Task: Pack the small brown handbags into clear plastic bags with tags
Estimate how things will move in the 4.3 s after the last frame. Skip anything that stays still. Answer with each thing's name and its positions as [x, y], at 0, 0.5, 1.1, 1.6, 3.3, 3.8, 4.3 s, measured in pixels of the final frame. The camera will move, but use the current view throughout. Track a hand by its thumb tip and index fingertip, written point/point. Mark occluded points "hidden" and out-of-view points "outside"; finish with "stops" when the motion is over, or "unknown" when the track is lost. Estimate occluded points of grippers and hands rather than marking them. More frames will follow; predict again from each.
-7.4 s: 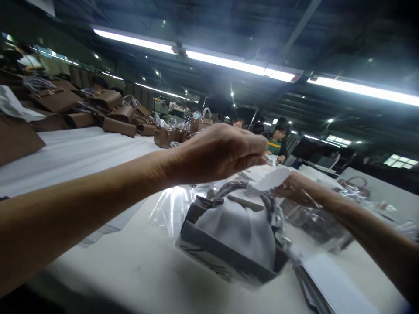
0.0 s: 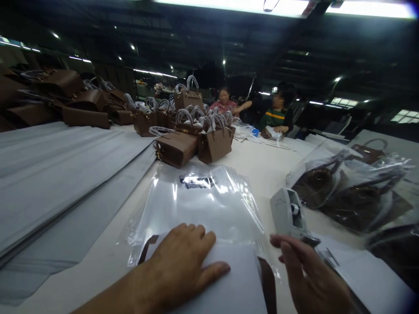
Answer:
brown handbag with white foam wrap: [209, 279] [197, 256] [208, 256] stops
white card sheet: [226, 279] [229, 258] [208, 253] stops
white and tan card tag: hidden hidden hidden hidden hidden [402, 291] outside
clear plastic bag with black logo: [200, 209] [196, 212] [205, 206] [206, 206] [205, 205] [204, 202] [203, 200]
left hand: [227, 265]/[212, 251] [217, 265]/[212, 257] [222, 201]/[218, 204] [195, 190]/[200, 189] [218, 183]/[212, 186] [221, 185]/[220, 179] [227, 188]/[229, 182]
right hand: [277, 241]/[272, 230] [204, 221]/[208, 216] [210, 206]/[215, 209] [215, 179]/[220, 187] [224, 207]/[226, 217] [212, 215]/[210, 201] [353, 280]/[359, 275]

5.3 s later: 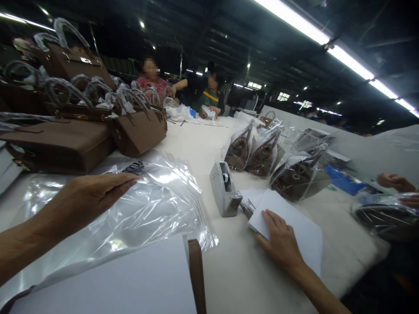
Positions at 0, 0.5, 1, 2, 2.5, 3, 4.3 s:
white and tan card tag: [288, 229] [250, 230] [164, 234] [151, 196] [130, 187] [128, 197] [81, 213]
clear plastic bag with black logo: [121, 214] [115, 217] [117, 217] [122, 221] [120, 217] [120, 218] [79, 236]
left hand: [134, 189]/[137, 179] [130, 184]/[134, 177] [123, 172]/[127, 176] [108, 185]/[112, 176] [111, 182]/[117, 182] [114, 191]/[116, 193] outside/[33, 311]

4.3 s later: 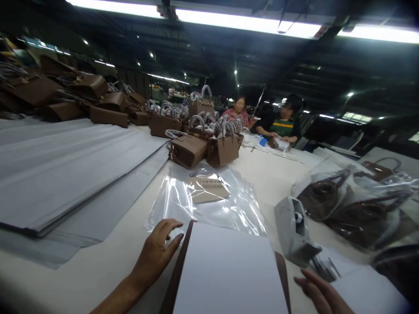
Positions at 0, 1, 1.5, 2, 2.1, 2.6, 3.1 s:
white and tan card tag: [209, 189] [225, 190] [237, 202] [218, 181] [215, 182] [217, 184] [238, 190]
clear plastic bag with black logo: [206, 201] [215, 203] [224, 204] [215, 198] [215, 199] [218, 201] [246, 208]
left hand: [182, 235]/[185, 225] [221, 198]/[215, 203] [227, 196]/[223, 200] [187, 176]/[188, 172] [182, 182]/[181, 176] [196, 189]/[198, 193] [204, 208]/[214, 198]
right hand: [300, 283]/[291, 260] [251, 198]/[265, 202] [265, 196]/[266, 197] [277, 224]/[273, 227] [266, 220]/[266, 221] [266, 213]/[264, 218] unknown

